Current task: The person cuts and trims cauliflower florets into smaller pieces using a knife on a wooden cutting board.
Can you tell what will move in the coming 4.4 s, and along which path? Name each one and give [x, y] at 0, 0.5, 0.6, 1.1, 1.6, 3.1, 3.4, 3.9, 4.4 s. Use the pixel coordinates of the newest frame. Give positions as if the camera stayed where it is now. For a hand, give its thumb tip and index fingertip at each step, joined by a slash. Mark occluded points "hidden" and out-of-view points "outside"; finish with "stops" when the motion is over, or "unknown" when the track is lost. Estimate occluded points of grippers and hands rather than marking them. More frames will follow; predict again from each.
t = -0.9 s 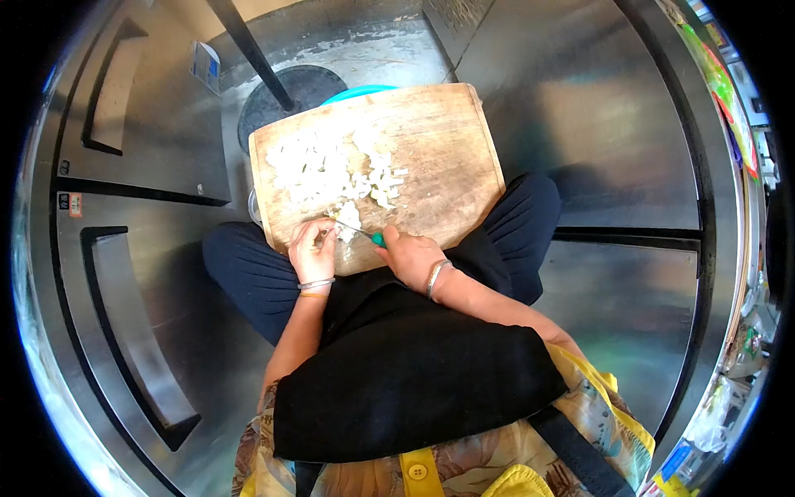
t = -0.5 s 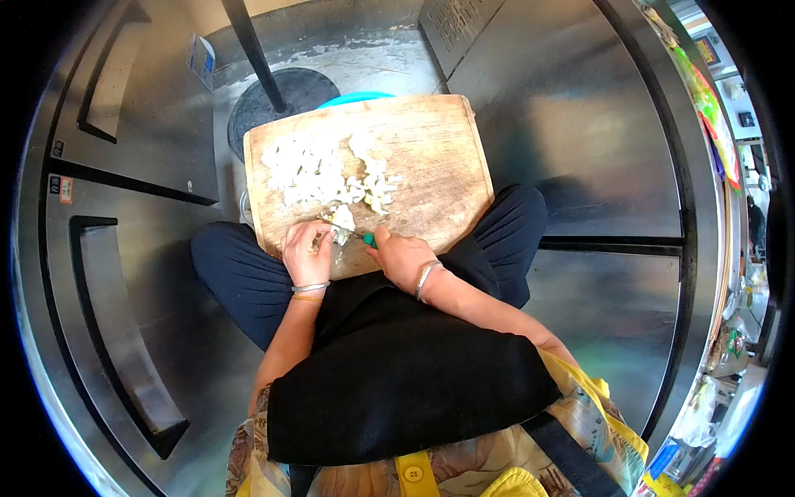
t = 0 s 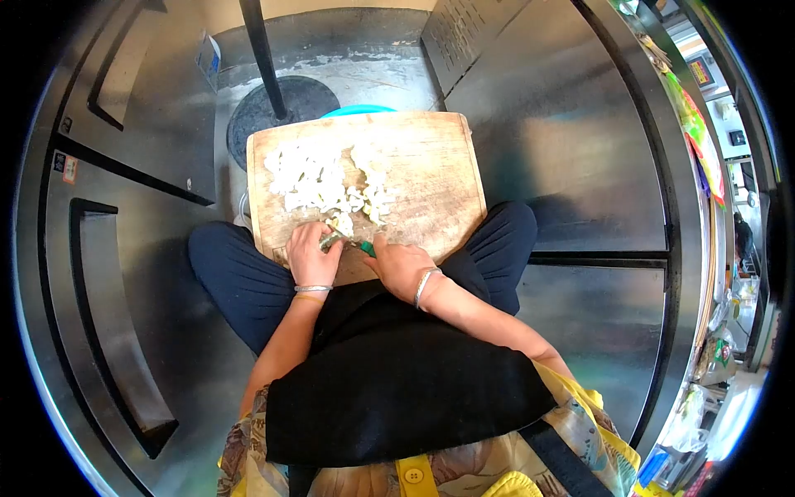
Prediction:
cauliflower floret: [339, 229] [336, 226] [336, 227] [336, 232] [333, 238] [331, 234] [331, 233] [331, 233] [303, 238]
left hand: [336, 240]/[325, 233] [334, 238]/[324, 231] [335, 238]/[325, 231] [335, 239]/[325, 232] [332, 239]/[323, 232] [325, 238]/[317, 234] [326, 237]/[316, 233] [323, 234]/[317, 230] [288, 228]/[289, 219]
right hand: [367, 258]/[384, 251] [369, 256]/[384, 249] [369, 255]/[383, 248] [366, 247]/[378, 239] [376, 253]/[387, 245] [362, 265]/[377, 258] [361, 264]/[376, 257] [359, 263]/[373, 257] [364, 255]/[371, 237]

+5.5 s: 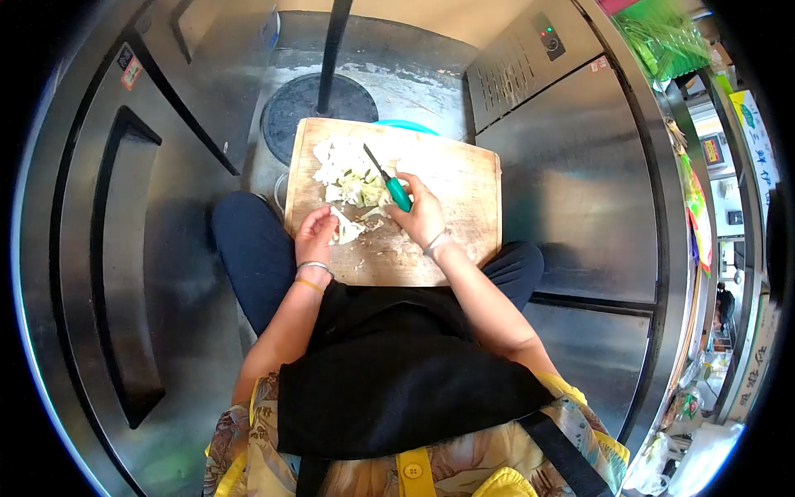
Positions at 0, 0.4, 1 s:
green-handled knife: [389, 180] [372, 217] [406, 250]
left hand: [332, 217]/[328, 208] [352, 230]/[349, 223] [381, 254]/[386, 248]
right hand: [390, 207]/[402, 180] [362, 241]/[369, 229] [411, 270]/[410, 260]

